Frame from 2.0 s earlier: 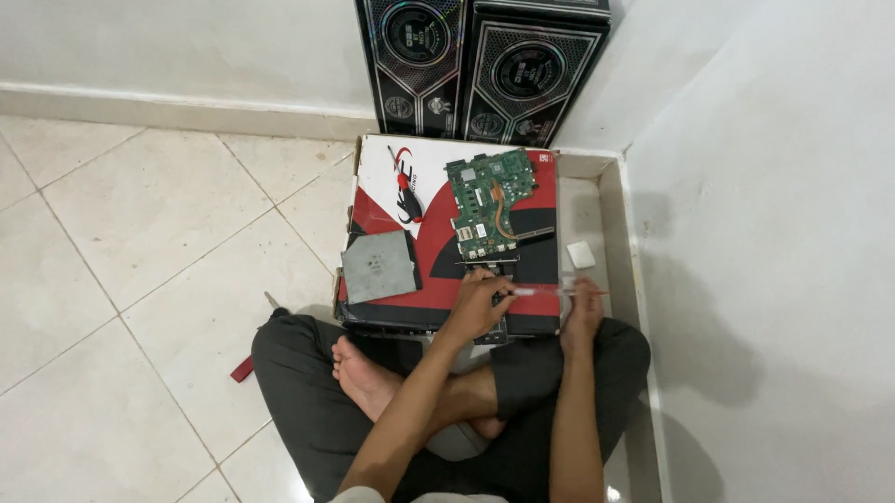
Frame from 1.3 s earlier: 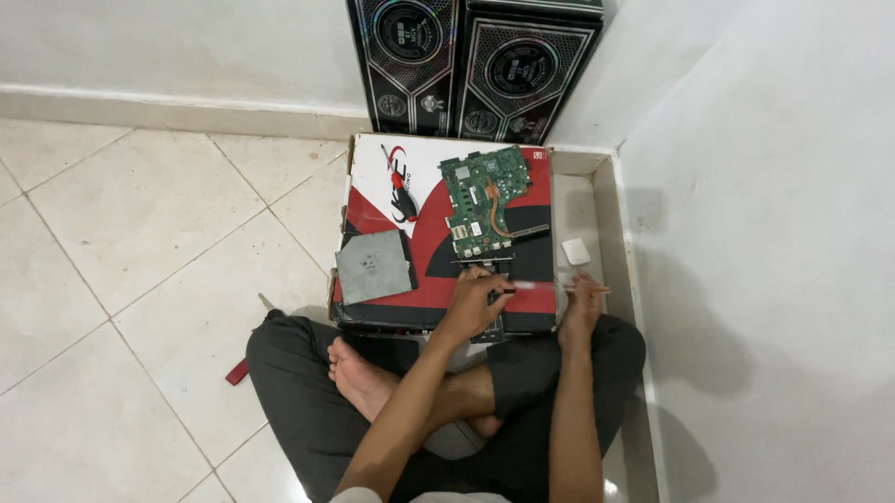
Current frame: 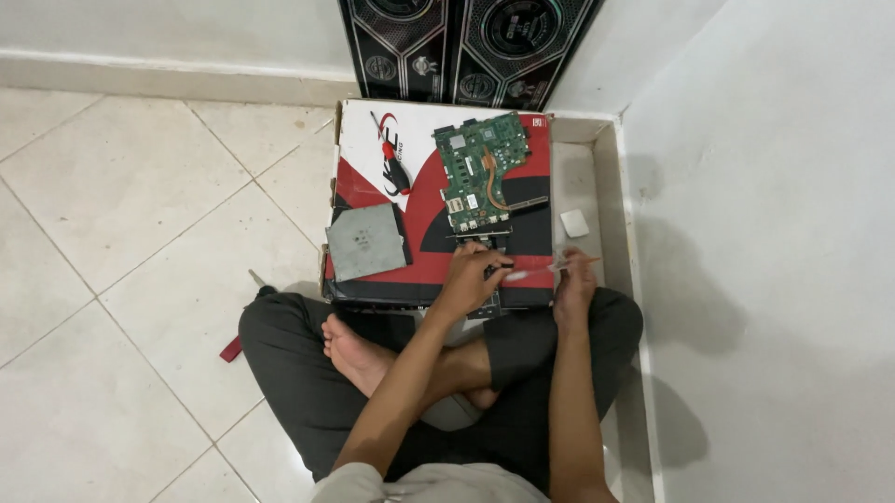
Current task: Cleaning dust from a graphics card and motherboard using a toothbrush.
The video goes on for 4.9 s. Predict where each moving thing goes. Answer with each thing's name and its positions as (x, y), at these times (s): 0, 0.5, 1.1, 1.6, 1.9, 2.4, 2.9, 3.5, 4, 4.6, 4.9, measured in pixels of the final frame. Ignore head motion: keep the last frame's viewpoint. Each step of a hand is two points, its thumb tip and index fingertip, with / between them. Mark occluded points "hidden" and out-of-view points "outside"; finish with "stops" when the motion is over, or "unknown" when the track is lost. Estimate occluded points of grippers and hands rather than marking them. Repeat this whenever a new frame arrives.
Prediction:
right hand: (580, 254)/(565, 264) (575, 258)/(568, 265) (557, 259)/(551, 262) (555, 261)/(551, 255) (573, 259)/(570, 248) (559, 260)/(554, 264) (553, 258)/(550, 252) (582, 254)/(575, 244) (572, 258)/(568, 247) (565, 261)/(557, 268) (558, 261)/(552, 265)

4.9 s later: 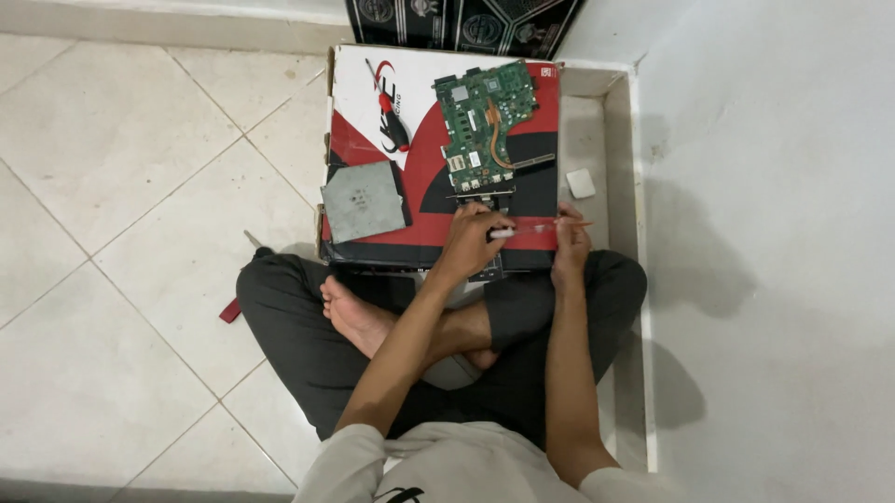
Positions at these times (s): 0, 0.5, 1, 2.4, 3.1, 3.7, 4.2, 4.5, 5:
right hand: (560, 220)/(553, 224) (565, 218)/(563, 216) (580, 216)/(580, 203) (578, 215)/(577, 200) (573, 213)/(570, 205) (577, 215)/(573, 203) (574, 217)/(576, 201) (554, 216)/(551, 205) (553, 218)/(549, 214)

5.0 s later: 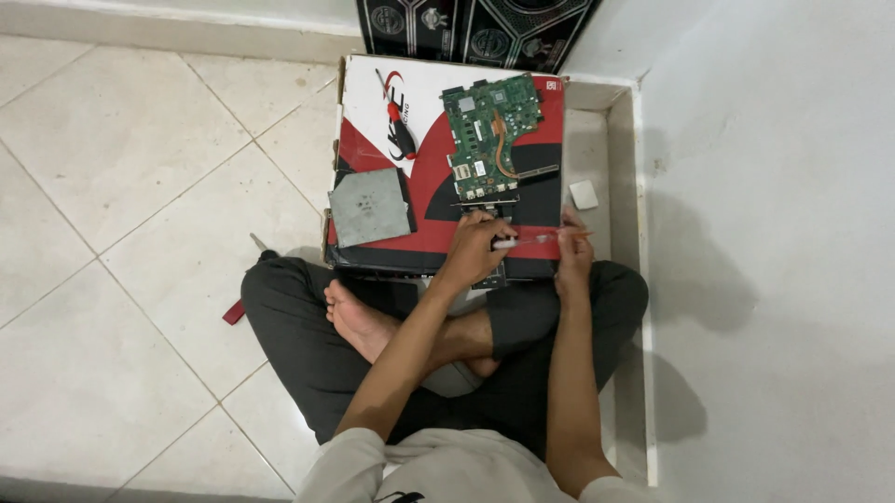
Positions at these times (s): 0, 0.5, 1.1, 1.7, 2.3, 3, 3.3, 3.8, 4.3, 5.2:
right hand: (560, 229)/(556, 225) (576, 224)/(579, 209) (557, 233)/(554, 229) (572, 228)/(577, 211) (577, 230)/(576, 219) (579, 230)/(583, 215) (576, 229)/(579, 214) (563, 242)/(567, 220) (566, 229)/(563, 224) (560, 226)/(554, 225)

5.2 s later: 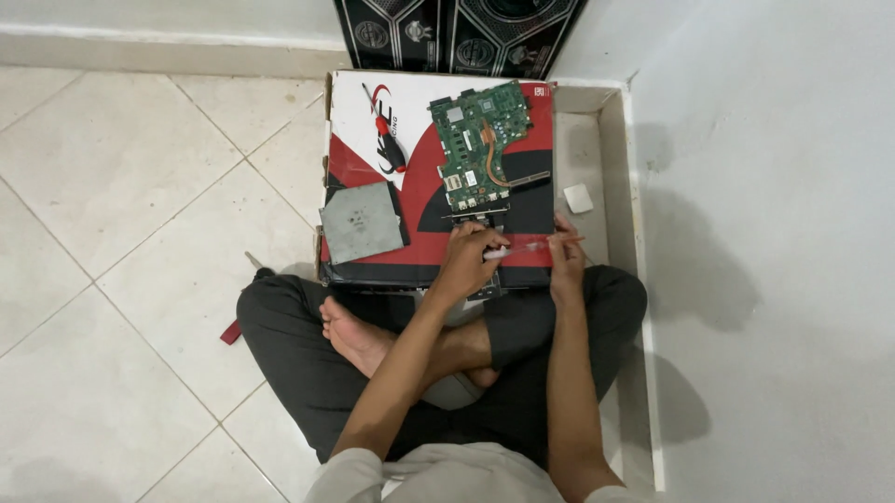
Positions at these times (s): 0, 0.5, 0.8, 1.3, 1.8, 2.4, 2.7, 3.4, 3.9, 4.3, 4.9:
clear toothbrush with orange handle tip: (534, 246) (546, 244) (554, 243) (544, 243) (531, 247) (544, 243) (534, 244) (535, 245) (541, 244) (533, 244) (544, 244)
right hand: (552, 236)/(546, 235) (558, 237)/(564, 222) (573, 231)/(573, 217) (560, 235)/(564, 218) (550, 235)/(544, 237) (563, 231)/(566, 216) (550, 234)/(546, 231) (554, 232)/(554, 221) (561, 235)/(562, 220) (549, 238)/(546, 235) (564, 234)/(567, 219)

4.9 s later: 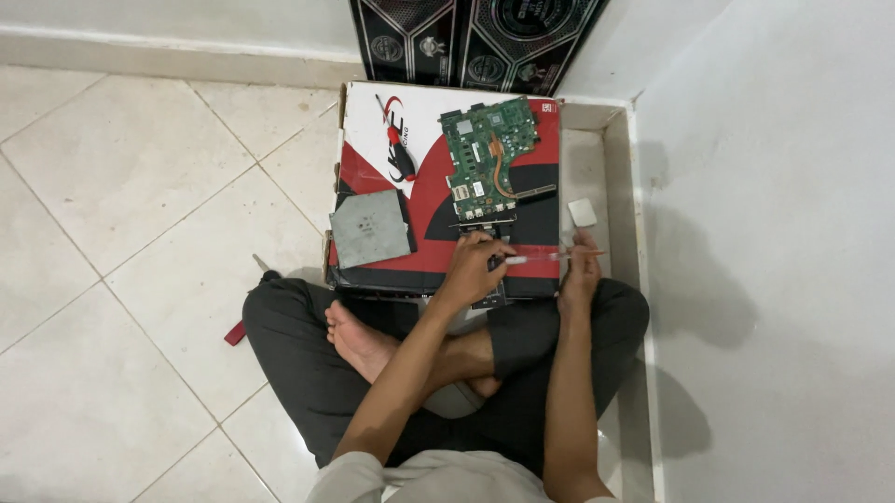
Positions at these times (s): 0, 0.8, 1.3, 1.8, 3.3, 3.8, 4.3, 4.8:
clear toothbrush with orange handle tip: (554, 256) (535, 273) (553, 280) (533, 283) (544, 282) (535, 285) (546, 284) (534, 285)
left hand: (504, 263)/(513, 254) (502, 277)/(510, 266) (501, 284)/(500, 274) (495, 288)/(502, 276) (499, 285)/(499, 277) (496, 291)/(502, 278) stops
right hand: (574, 246)/(577, 232) (560, 263)/(561, 249) (568, 276)/(572, 263) (548, 278)/(544, 277) (563, 278)/(566, 263) (550, 279)/(554, 266) (562, 280)/(568, 263) (552, 279)/(554, 265)

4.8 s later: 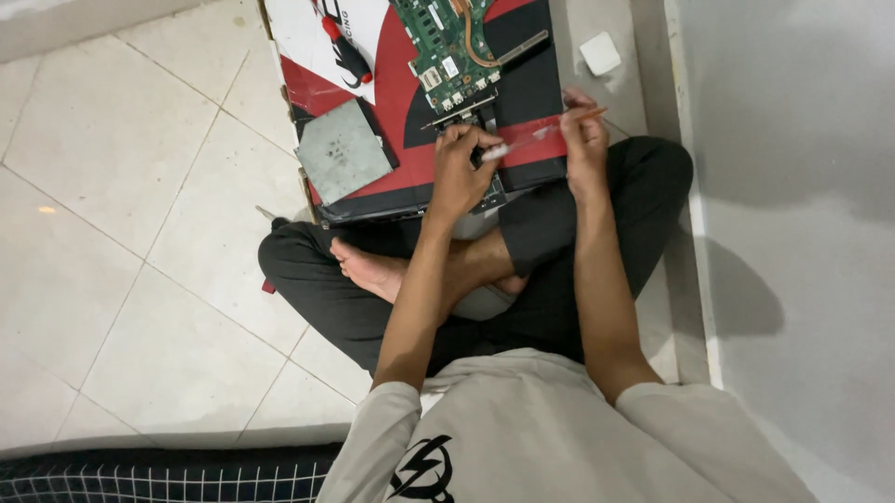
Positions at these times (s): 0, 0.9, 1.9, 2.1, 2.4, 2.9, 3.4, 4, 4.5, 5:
clear toothbrush with orange handle tip: (544, 133) (562, 122) (559, 124) (553, 126) (550, 128) (543, 129) (560, 120) (556, 119) (584, 105) (594, 92)
left hand: (496, 161)/(498, 143) (499, 151)/(495, 140) (499, 153)/(496, 140) (500, 152)/(496, 141) (497, 154)/(496, 141) (496, 156)/(497, 139) (500, 148)/(495, 140) (496, 148)/(496, 139) (492, 170)/(484, 119) (420, 202)/(417, 184)
right hand: (564, 118)/(564, 97) (585, 108)/(589, 84) (580, 112)/(587, 86) (575, 115)/(580, 88) (570, 114)/(577, 88) (562, 115)/(564, 91) (579, 104)/(577, 89) (577, 99)/(581, 79) (617, 94)/(604, 75) (627, 77)/(608, 69)

